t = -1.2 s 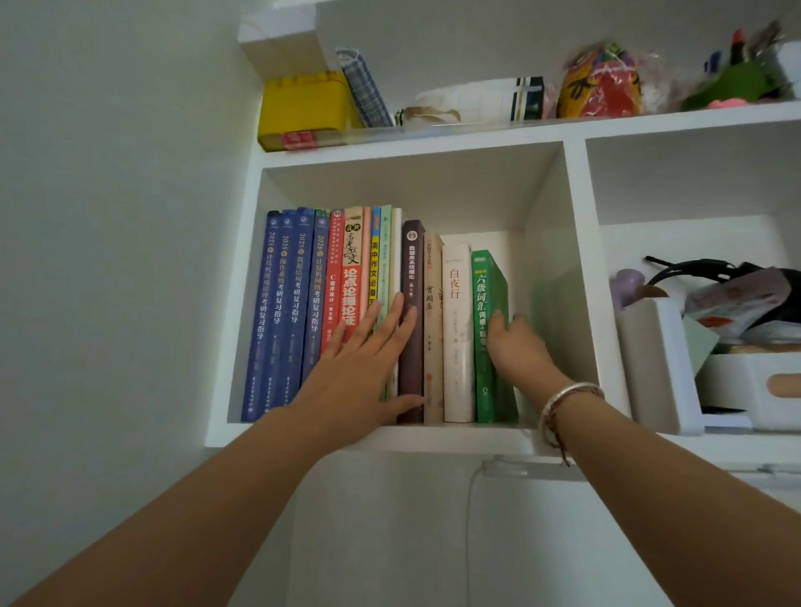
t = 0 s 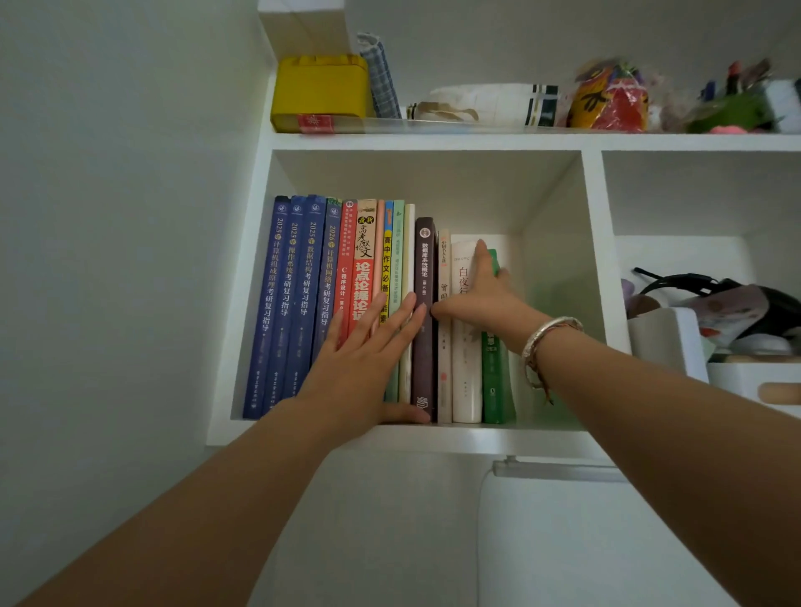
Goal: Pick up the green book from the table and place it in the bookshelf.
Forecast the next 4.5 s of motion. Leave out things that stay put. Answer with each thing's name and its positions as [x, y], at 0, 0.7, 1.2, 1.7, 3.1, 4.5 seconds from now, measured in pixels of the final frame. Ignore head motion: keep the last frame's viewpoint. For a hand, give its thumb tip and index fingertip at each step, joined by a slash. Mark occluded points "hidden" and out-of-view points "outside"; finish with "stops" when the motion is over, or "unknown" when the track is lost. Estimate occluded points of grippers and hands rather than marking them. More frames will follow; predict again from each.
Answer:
left hand: [435, 409]/[421, 298] [456, 387]/[426, 290] [459, 386]/[428, 290] [457, 388]/[430, 292] [456, 354]/[430, 276] [470, 411]/[446, 292]
right hand: [432, 310]/[479, 239] [429, 218]/[436, 228] [440, 243]/[457, 237] [451, 214]/[446, 235] [439, 301]/[482, 279] [460, 378]/[491, 309]

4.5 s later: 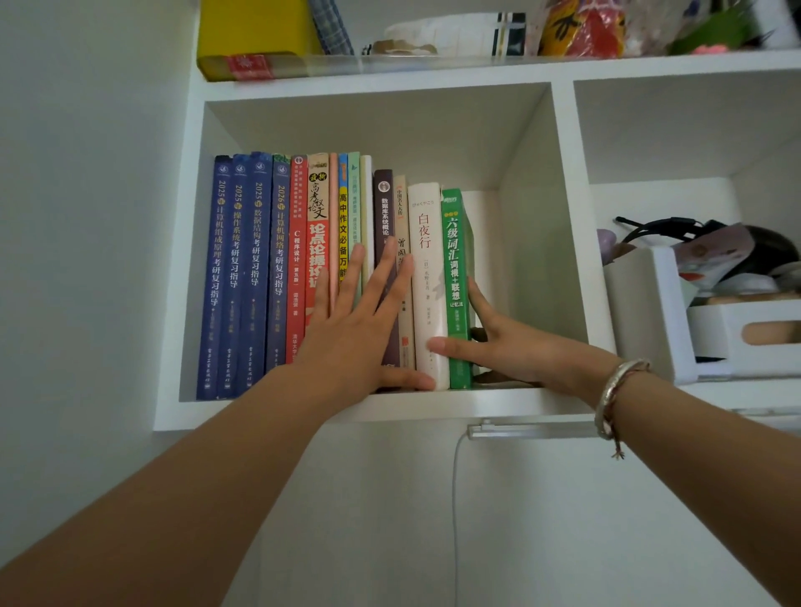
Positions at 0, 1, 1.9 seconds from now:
right hand: [428, 341]/[461, 267] [389, 185]/[408, 190] [481, 255]/[445, 309]

